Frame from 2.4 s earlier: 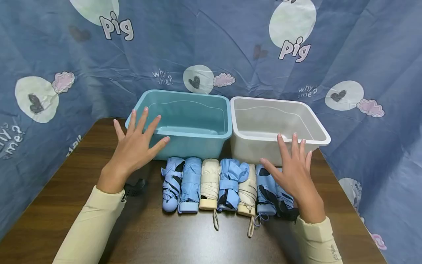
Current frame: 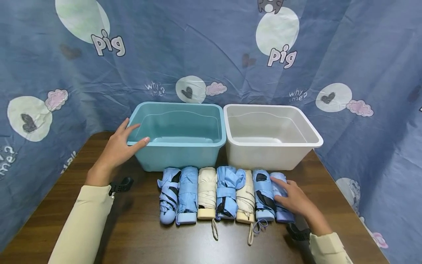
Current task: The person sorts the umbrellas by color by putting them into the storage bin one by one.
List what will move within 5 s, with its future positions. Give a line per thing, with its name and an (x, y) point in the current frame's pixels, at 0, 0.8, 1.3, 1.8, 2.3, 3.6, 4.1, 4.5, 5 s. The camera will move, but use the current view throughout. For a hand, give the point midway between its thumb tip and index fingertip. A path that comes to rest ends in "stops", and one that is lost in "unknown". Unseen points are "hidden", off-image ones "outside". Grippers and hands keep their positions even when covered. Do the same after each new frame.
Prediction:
periwinkle blue folded umbrella: (282, 199) (283, 199) (285, 200) (295, 200) (285, 189) (222, 134) (196, 121) (184, 117) (167, 120)
right hand: (266, 187) (267, 188) (272, 188) (282, 186) (274, 173) (216, 119) (191, 108) (179, 105) (162, 107)

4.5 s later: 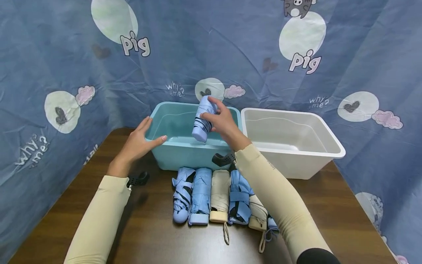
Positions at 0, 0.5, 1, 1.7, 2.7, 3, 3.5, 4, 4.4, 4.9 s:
periwinkle blue folded umbrella: (204, 119) (187, 120) (177, 125) (179, 134) (181, 138) stops
right hand: (199, 106) (182, 107) (172, 113) (170, 126) (170, 124) (172, 121) (189, 119) (208, 129) (230, 147) (251, 161)

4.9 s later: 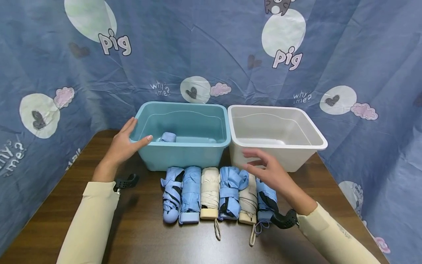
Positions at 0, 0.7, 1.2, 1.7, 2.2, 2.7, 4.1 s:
blue and black folded umbrella: (266, 199) (266, 199) (266, 199) (266, 199) (259, 191) (259, 194) (262, 199)
right hand: (237, 159) (259, 171) (263, 180) (258, 182) (252, 181) (252, 181) (260, 174)

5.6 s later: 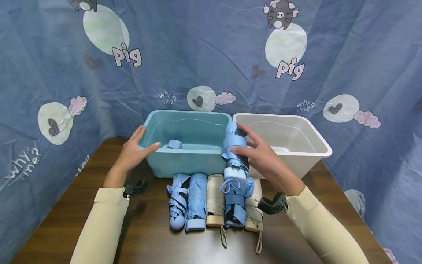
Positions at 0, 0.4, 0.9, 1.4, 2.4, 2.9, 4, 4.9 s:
blue and black folded umbrella: (235, 150) (224, 137) (208, 126) (194, 126) (197, 135) (198, 140) (189, 145) (189, 145)
right hand: (228, 134) (217, 122) (201, 111) (189, 112) (188, 124) (188, 133) (185, 132) (186, 124)

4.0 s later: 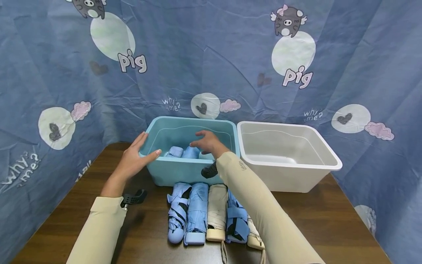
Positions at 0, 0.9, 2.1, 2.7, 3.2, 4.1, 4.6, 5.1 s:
cream folded umbrella: (253, 234) (253, 234) (253, 234) (253, 234) (253, 234) (269, 217) (266, 218) (269, 219)
right hand: (187, 140) (189, 132) (248, 180) (263, 197) (264, 201) (250, 201) (246, 200) (248, 203)

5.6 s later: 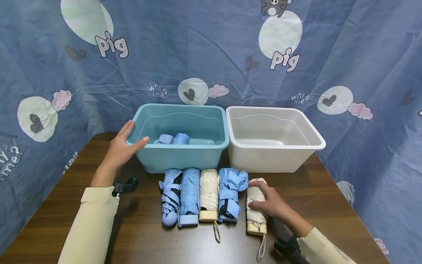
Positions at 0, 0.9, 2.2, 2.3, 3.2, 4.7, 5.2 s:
cream folded umbrella: (256, 206) (272, 194) (275, 130) (270, 126) (254, 124) (243, 140) (243, 140)
right hand: (242, 193) (260, 180) (269, 114) (266, 111) (251, 112) (248, 126) (247, 121)

